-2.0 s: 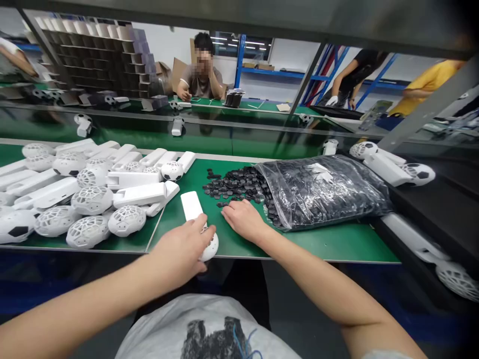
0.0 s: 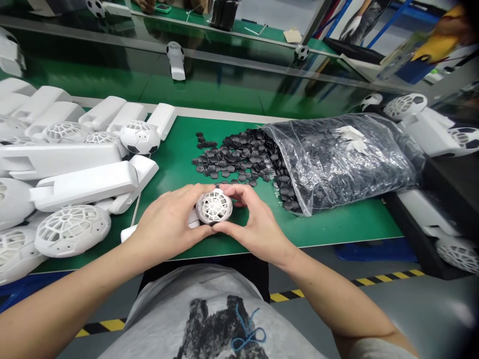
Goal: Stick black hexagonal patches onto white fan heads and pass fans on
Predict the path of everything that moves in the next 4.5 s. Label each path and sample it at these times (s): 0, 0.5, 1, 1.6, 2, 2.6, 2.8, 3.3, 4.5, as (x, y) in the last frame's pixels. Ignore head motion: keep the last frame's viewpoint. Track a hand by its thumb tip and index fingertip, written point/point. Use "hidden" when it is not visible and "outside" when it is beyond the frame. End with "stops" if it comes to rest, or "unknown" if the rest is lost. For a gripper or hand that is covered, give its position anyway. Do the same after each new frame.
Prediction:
white handheld soccer-ball fan: (196, 212) (195, 212) (195, 213) (197, 215) (190, 204) (187, 206) stops
black hexagonal patch: hidden hidden hidden hidden hidden hidden hidden (219, 175) (197, 242)
left hand: (217, 224)/(214, 191) (215, 225)/(214, 188) (215, 223)/(213, 190) (197, 220)/(227, 202) (183, 212)/(215, 197) (177, 221)/(211, 205) (171, 225)/(209, 210) (185, 236)/(209, 200) (208, 250)/(205, 206)
right hand: (215, 225)/(224, 197) (214, 224)/(217, 193) (210, 226)/(210, 197) (230, 188)/(228, 184) (244, 188)/(236, 183) (223, 188)/(218, 187) (200, 184)/(197, 180) (222, 176)/(213, 173) (217, 197)/(215, 190)

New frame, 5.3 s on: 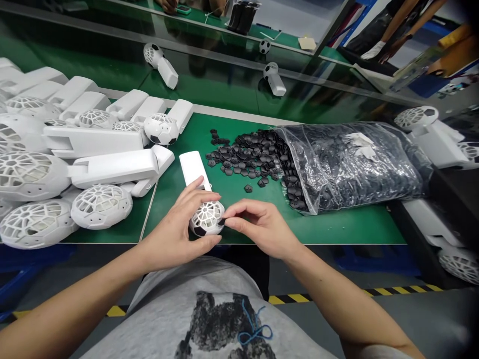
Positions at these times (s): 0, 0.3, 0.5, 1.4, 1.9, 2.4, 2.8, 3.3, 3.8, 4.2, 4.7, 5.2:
white handheld soccer-ball fan: (202, 197) (202, 198) (202, 196) (202, 207) (194, 210) (190, 211) (191, 211) (185, 204) (259, 130) (293, 95) stops
white handheld soccer-ball fan: (169, 124) (169, 124) (169, 124) (169, 124) (169, 124) (169, 124) (169, 124) (169, 124) (173, 123) (183, 132) (213, 212) (211, 203)
black hexagonal patch: (199, 231) (198, 232) (197, 232) (180, 243) hidden hidden hidden hidden hidden hidden hidden hidden
black hexagonal patch: (221, 221) (219, 225) (220, 224) (201, 242) (172, 238) (165, 236) (164, 237) (142, 223) hidden hidden hidden hidden
left hand: (216, 235)/(222, 203) (221, 230)/(222, 204) (219, 230)/(220, 204) (207, 242)/(214, 215) (181, 238)/(192, 208) (183, 237)/(190, 208) (184, 231)/(190, 206) (163, 231)/(174, 183) (163, 135)/(180, 121) (199, 158)/(200, 142) (193, 241)/(232, 213) (227, 213)/(221, 189)
right hand: (226, 225)/(223, 223) (223, 227)/(225, 224) (221, 225)/(225, 226) (246, 194)/(241, 191) (226, 213)/(224, 214) (189, 236)/(189, 237) (190, 227)/(192, 231) (217, 221)/(206, 194) unknown

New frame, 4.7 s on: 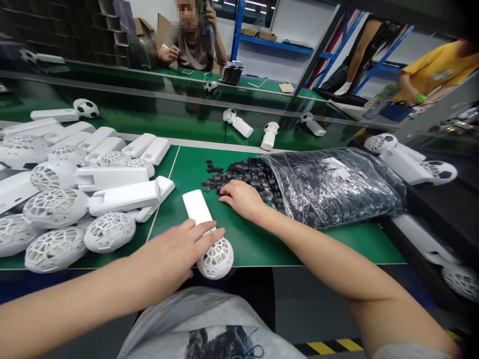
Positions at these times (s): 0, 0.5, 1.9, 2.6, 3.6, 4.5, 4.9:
white handheld soccer-ball fan: (207, 234) (206, 226) (205, 231) (201, 247) (199, 216) (203, 217) (192, 218)
left hand: (188, 262)/(222, 233) (219, 234)/(214, 212) (223, 239)/(227, 210) (202, 250)/(226, 231) (218, 248)/(219, 212) (214, 251)/(219, 220) (193, 251)/(206, 222)
right hand: (221, 198)/(222, 196) (234, 199)/(230, 197) (223, 239)/(227, 211) (209, 206)/(206, 203) (219, 244)/(223, 243) (232, 197)/(233, 196) (233, 197)/(234, 194)

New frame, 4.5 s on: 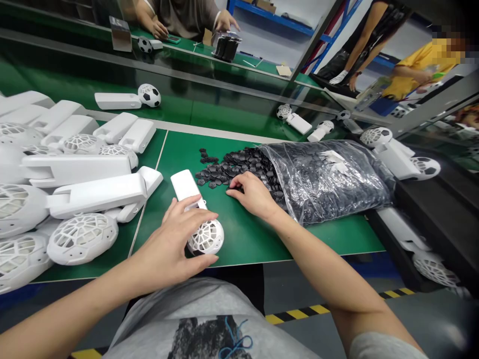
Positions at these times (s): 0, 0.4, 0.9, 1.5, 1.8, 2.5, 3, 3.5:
white handheld soccer-ball fan: (197, 214) (185, 216) (184, 214) (185, 213) (186, 215) (181, 235) (181, 222) (186, 224)
black hexagonal patch: (228, 190) (228, 190) (204, 245) (189, 251) (192, 249) (176, 280) (147, 259) (147, 265)
left hand: (212, 255)/(217, 219) (188, 256)/(202, 223) (180, 257)/(201, 224) (193, 251)/(197, 225) (193, 247)/(197, 224) (171, 274)/(184, 249) (153, 264)/(169, 225) (165, 254)/(168, 229)
right hand: (228, 191)/(230, 190) (229, 191)/(231, 188) (209, 243)/(203, 249) (191, 249)/(189, 220) (191, 249)/(186, 218) (211, 186)/(210, 189) (200, 224)/(197, 227) (171, 252)/(179, 250)

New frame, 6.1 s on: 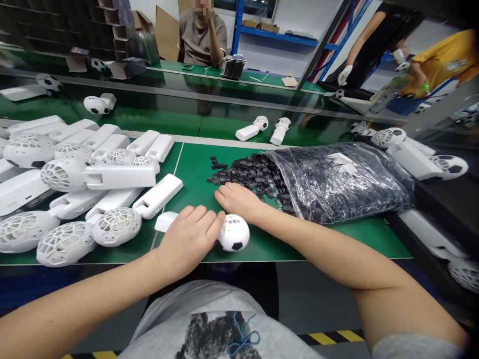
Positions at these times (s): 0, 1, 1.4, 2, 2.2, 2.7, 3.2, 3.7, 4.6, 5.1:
white handheld soccer-ball fan: (213, 229) (209, 224) (211, 225) (211, 227) (206, 222) (207, 211) (209, 211) stops
black hexagonal patch: hidden (226, 232) (227, 233) (228, 236) (221, 234) (215, 230) (215, 228) (213, 228) hidden hidden
black hexagonal patch: hidden hidden hidden hidden hidden (245, 199) (250, 224) (233, 232) (220, 238) (203, 236)
left hand: (214, 233)/(223, 217) (229, 235)/(228, 204) (232, 233)/(228, 208) (226, 232)/(229, 207) (210, 225)/(231, 206) (204, 216)/(233, 206) (225, 239)/(230, 204) (235, 238)/(230, 204) (230, 243)/(232, 210) (210, 240)/(227, 215)
right hand: (222, 198)/(221, 199) (228, 234)/(236, 230) (227, 235)/(234, 207) (241, 211)/(240, 200) (245, 195)/(244, 191) (245, 200)/(247, 199) (253, 226)/(244, 223) (238, 233)/(234, 233) (250, 197)/(250, 194) (240, 229)/(236, 231)

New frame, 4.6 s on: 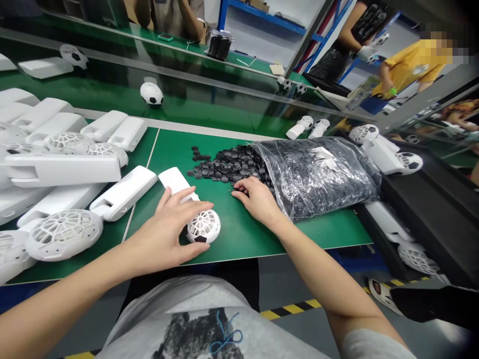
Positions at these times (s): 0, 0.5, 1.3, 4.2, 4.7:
white handheld soccer-ball fan: (192, 208) (191, 208) (193, 207) (260, 98) (274, 115)
black hexagonal patch: (201, 239) (180, 240) hidden hidden hidden
left hand: (211, 244)/(215, 208) (189, 243)/(209, 214) (203, 238)/(209, 220) unknown
right hand: (235, 192)/(235, 189) (222, 230)/(218, 233) (217, 213)/(221, 214) (258, 110)/(270, 111) (238, 105)/(247, 98)

